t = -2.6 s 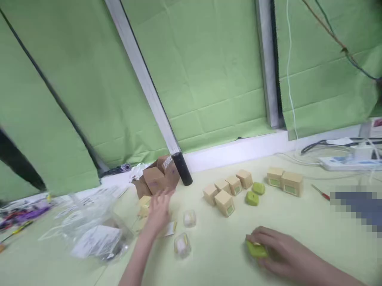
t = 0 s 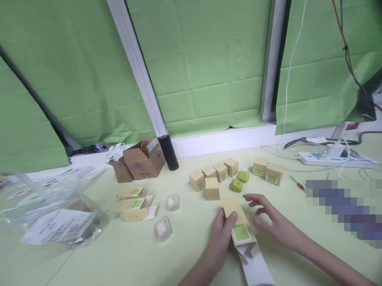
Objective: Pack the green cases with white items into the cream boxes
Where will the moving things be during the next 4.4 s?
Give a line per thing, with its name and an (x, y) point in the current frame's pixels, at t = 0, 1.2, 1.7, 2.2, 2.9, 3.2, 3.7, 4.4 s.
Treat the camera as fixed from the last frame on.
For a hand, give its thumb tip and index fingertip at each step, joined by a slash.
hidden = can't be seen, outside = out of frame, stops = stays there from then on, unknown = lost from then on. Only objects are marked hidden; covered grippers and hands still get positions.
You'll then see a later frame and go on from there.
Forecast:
cream box with green label: (241, 230) (246, 226) (248, 230) (247, 228) (228, 203) stops
clear plastic case: (164, 229) (164, 229) (164, 229) (164, 229) (163, 233) (225, 236) (239, 221) (248, 236)
small white rounded item: (162, 229) (162, 229) (162, 229) (162, 229) (162, 232) (223, 234) (264, 220) (283, 191)
left hand: (237, 213)/(238, 207) (256, 243)/(238, 211) (257, 248)/(237, 216) (252, 242)/(241, 214) (166, 236)/(163, 222) (210, 240)/(226, 213) (233, 232)/(232, 210) (252, 177)/(247, 172)
right hand: (252, 221)/(243, 205) (253, 224)/(248, 220) (246, 210)/(245, 220) (246, 207)/(241, 206) (248, 193)/(240, 184) (239, 215)/(228, 223) (249, 206)/(246, 204) (271, 175)/(267, 173)

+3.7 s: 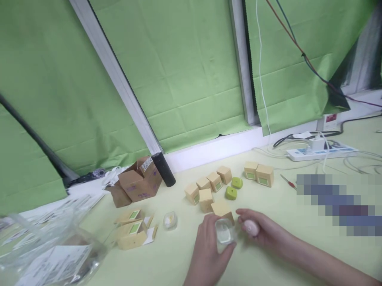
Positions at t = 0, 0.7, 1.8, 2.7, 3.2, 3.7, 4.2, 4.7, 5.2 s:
clear plastic case: (224, 233) (227, 245) stops
green case lid: (231, 193) hidden (237, 225) (244, 245) (234, 229) (235, 240) (248, 252) (249, 261) hidden
small white rounded item: (251, 228) (265, 195) (253, 227) (253, 234) (242, 207) (231, 228) (237, 235) (234, 244) (239, 255)
left hand: (228, 245)/(224, 221) (244, 183)/(238, 179) (239, 234)/(236, 221) (234, 235)/(227, 240) (222, 222)/(224, 215) (230, 233)/(231, 223) (232, 234)/(233, 233) (231, 243)/(236, 239) (245, 257)/(238, 246)
right hand: (239, 214)/(238, 212) (254, 180)/(253, 178) (238, 224)/(235, 231) (241, 253)/(232, 229) (243, 210)/(245, 198) (238, 239)/(222, 218) (241, 242)/(223, 224) (239, 255)/(221, 243) (249, 259)/(229, 259)

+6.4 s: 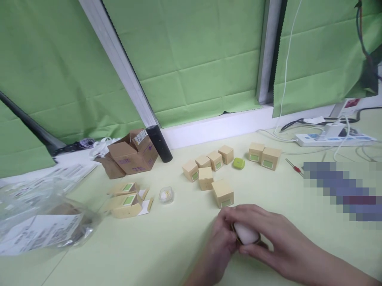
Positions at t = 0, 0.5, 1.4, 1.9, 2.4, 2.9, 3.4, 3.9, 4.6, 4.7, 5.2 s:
cream box with green label: (126, 205) (126, 205) (126, 205) (124, 206) (136, 215) (244, 230) (240, 226) (227, 215) (230, 220) (230, 222) (242, 227)
clear plastic case: (224, 223) (226, 225) (230, 238) (232, 235) (237, 230) (248, 189) hidden hidden hidden hidden hidden
green case lid: (244, 240) (256, 195) (234, 234) (234, 231) (240, 226) (258, 188) hidden hidden hidden hidden hidden
small white rounded item: (246, 232) (247, 196) hidden hidden hidden (248, 189) hidden hidden hidden hidden hidden
left hand: (242, 238)/(242, 217) (223, 244)/(222, 213) (245, 247)/(235, 228) (129, 196)/(109, 199) (147, 216)/(133, 213) (259, 254)/(237, 201) (243, 229)/(234, 198) (227, 210)/(226, 196) (231, 217)/(226, 204) (232, 217)/(226, 203) (252, 251)/(236, 218)
right hand: (245, 246)/(222, 217) (243, 205)/(239, 185) (229, 241)/(221, 230) (236, 244)/(223, 237) (236, 234)/(225, 215) (252, 183)/(237, 188) (242, 195)/(244, 199) (245, 231)/(234, 201) (237, 249)/(242, 253) (239, 246)/(239, 245) (241, 219)/(240, 217)

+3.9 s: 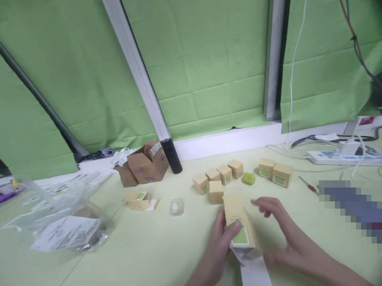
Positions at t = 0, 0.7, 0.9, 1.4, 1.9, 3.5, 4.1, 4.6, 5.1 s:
cream box with green label: (240, 229) (244, 235) (244, 237) (256, 243) (259, 247) (210, 207) stops
clear plastic case: (177, 207) (177, 207) (177, 207) (177, 207) (177, 207) (265, 217) (247, 253) stops
green case lid: (248, 179) (248, 179) (248, 179) (248, 179) (248, 179) (270, 216) (260, 217) (238, 212) (242, 211)
small white rounded item: (176, 207) (176, 207) (176, 207) (176, 207) (176, 207) (270, 231) (281, 247) (266, 214) (268, 218)
left hand: (240, 223)/(239, 210) (244, 231)/(238, 218) (245, 231)/(238, 217) (267, 271)/(249, 234) unknown
right hand: (259, 247)/(247, 216) (251, 266)/(257, 272) (253, 263)/(253, 263) (254, 234)/(253, 233) (248, 224)/(246, 225) (262, 209)/(264, 213) (258, 209)/(251, 212) (262, 205)/(261, 203) (260, 212)/(259, 205)

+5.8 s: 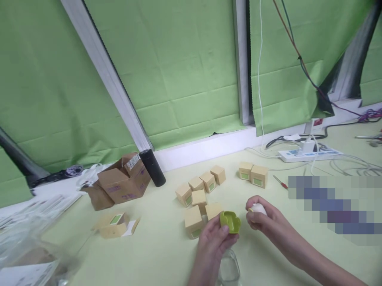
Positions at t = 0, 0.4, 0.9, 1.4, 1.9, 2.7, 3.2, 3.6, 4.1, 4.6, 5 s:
green case lid: (230, 222) (230, 222) (235, 226) (238, 228) (240, 237) (242, 236) (233, 243) (231, 251) (237, 262) (234, 258) (230, 252)
small white rounded item: (258, 211) (259, 212) (258, 222) (256, 233) (258, 237) (262, 236) (243, 229) (240, 242) (242, 253) (239, 249) (230, 247)
left hand: (227, 224)/(227, 214) (229, 225)/(229, 218) (234, 228)/(239, 229) (234, 229)/(238, 233) (240, 238)/(236, 240) (232, 233)/(232, 228) (228, 224)/(240, 225) (231, 226)/(244, 230) (235, 239)/(239, 242) (231, 238)/(243, 239) (238, 245)/(238, 238)
right hand: (247, 212)/(250, 211) (244, 209)/(245, 208) (241, 227)/(238, 232) (243, 228)/(241, 233) (244, 234)/(247, 243) (243, 253)/(232, 226) (245, 239)/(235, 218) (244, 253)/(226, 234) (242, 259)/(227, 250) (241, 266)/(227, 237) (248, 250)/(238, 248)

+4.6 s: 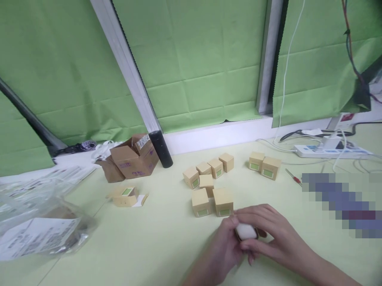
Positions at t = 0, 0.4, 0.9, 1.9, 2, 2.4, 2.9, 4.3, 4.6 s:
cream box with green label: (125, 196) (125, 196) (125, 196) (125, 196) (125, 196) (125, 196) (137, 191) (264, 244) (259, 245)
clear plastic case: hidden hidden hidden (232, 255) (232, 255) (231, 257) (235, 250) (264, 201) (264, 200)
green case lid: (244, 238) (239, 232) (242, 228) (237, 249) (236, 248) (235, 251) (241, 244) (273, 202) (274, 200)
small white rounded item: (246, 231) (237, 228) (239, 227) hidden hidden hidden hidden (261, 201) (263, 199)
left hand: (240, 220)/(250, 223) (246, 227)/(245, 222) (242, 219)/(246, 217) (240, 263)/(234, 245) (240, 260)/(232, 245) (162, 218)/(163, 194) (144, 198)/(135, 189) (249, 238)/(231, 215) unknown
right hand: (246, 246)/(234, 218) (255, 233)/(246, 230) (251, 242)/(240, 220) (238, 260)/(218, 235) (239, 260)/(218, 234) (236, 268)/(220, 246) (240, 249)/(230, 222) (268, 194)/(254, 198) (272, 191)/(252, 197)

